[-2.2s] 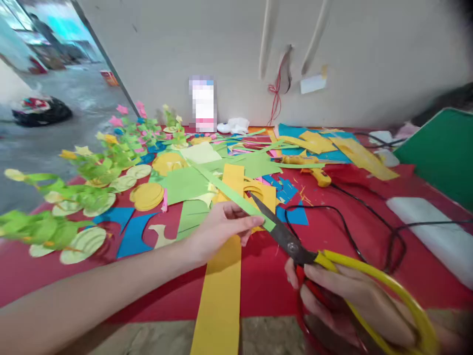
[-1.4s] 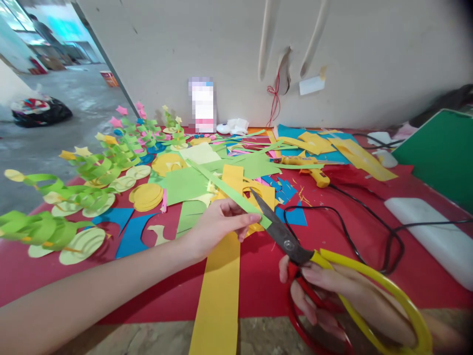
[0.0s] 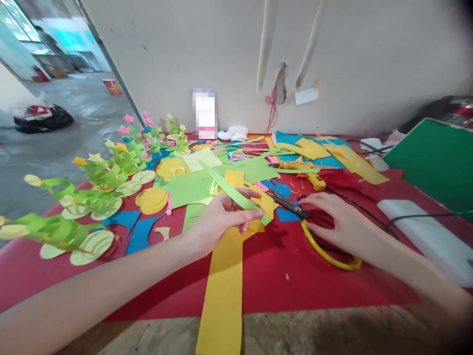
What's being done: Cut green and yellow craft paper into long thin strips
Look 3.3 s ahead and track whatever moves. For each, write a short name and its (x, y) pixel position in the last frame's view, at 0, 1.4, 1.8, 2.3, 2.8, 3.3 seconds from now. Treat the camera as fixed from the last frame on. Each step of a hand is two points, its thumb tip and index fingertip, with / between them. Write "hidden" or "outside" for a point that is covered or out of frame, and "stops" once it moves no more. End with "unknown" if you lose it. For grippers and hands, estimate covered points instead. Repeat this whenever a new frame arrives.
large scissors with yellow and red handles: (310, 219) (312, 229) stops
long light green paper strip: (233, 193) (257, 202) (256, 211) (253, 208) (253, 215) (248, 195)
left hand: (263, 213)/(262, 200) (256, 214)/(254, 197) (257, 222)/(267, 212) (240, 204)/(256, 198) (252, 207)/(261, 210) (247, 193)/(259, 192)
right hand: (308, 221)/(300, 206) (282, 205)/(282, 214) (273, 216)/(272, 234) (270, 203)/(267, 222) (262, 211)/(255, 209) (249, 191)/(240, 190)

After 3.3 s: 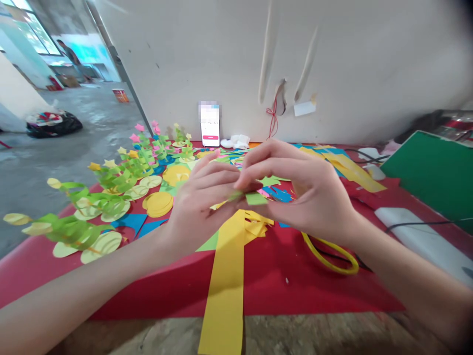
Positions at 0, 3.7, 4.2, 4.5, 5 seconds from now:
long light green paper strip: (250, 198) (246, 260) (246, 259) (245, 253) (256, 239)
left hand: (249, 197)/(260, 197) (249, 208)/(242, 222) (249, 209)/(241, 222) (249, 207)/(238, 221) (260, 208)/(250, 227)

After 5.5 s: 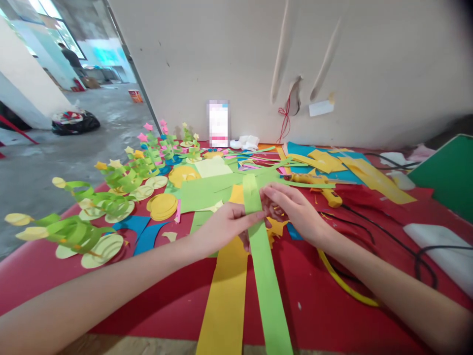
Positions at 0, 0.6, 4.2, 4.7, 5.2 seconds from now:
long light green paper strip: (263, 258) (288, 262) (280, 250) (289, 263) (294, 264)
left hand: (270, 216)/(258, 238) (265, 221)/(258, 233) (263, 225)/(257, 237) (269, 217)/(239, 229) (270, 224)/(251, 243)
right hand: (265, 191)/(266, 206) (264, 205)/(269, 217) unknown

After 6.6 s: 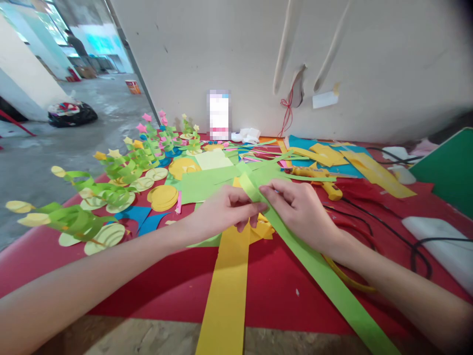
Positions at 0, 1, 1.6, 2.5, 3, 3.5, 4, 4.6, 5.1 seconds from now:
long light green paper strip: (307, 256) (294, 255) (285, 242) (271, 234) (270, 237) (274, 235) (286, 236) (295, 236) (288, 241)
left hand: (269, 206)/(254, 224) (268, 203)/(251, 224) (290, 256)/(286, 267) (263, 200)/(254, 225) (263, 201)/(263, 219) (263, 196)/(258, 218) (265, 201)/(262, 228) (271, 204)/(266, 228) (272, 205)/(268, 228)
right hand: (262, 189)/(278, 206) (264, 184)/(276, 204) (274, 174)/(273, 184) (268, 192)/(272, 210) (270, 197)/(276, 220) (275, 191)/(283, 215) (273, 192)/(276, 208) (270, 188)/(281, 210) (275, 186)/(285, 209)

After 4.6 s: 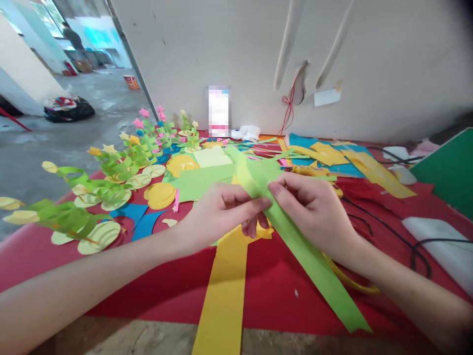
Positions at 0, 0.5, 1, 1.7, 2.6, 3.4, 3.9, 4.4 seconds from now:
long light green paper strip: (296, 237) (289, 243) (291, 243) (290, 230) (289, 220) (305, 182) (322, 233) (295, 267)
left hand: (271, 204)/(265, 229) (272, 204)/(268, 228) (267, 207)/(273, 228) (264, 193)/(265, 205) (233, 158)/(255, 167) (262, 195)/(262, 219) (275, 228)/(262, 262) (260, 270)/(249, 297)
right hand: (271, 187)/(281, 210) (276, 185)/(286, 209) (272, 186)/(273, 204) (273, 186)/(275, 200) (275, 175)/(275, 192) (276, 198)/(267, 182) (334, 160)/(316, 158) unknown

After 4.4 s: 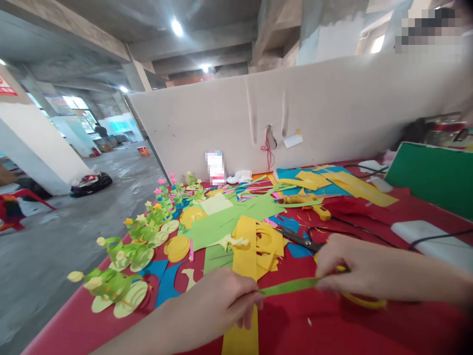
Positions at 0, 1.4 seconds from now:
long light green paper strip: (290, 286) (259, 270)
left hand: (262, 292)/(261, 323) (256, 259)/(247, 279)

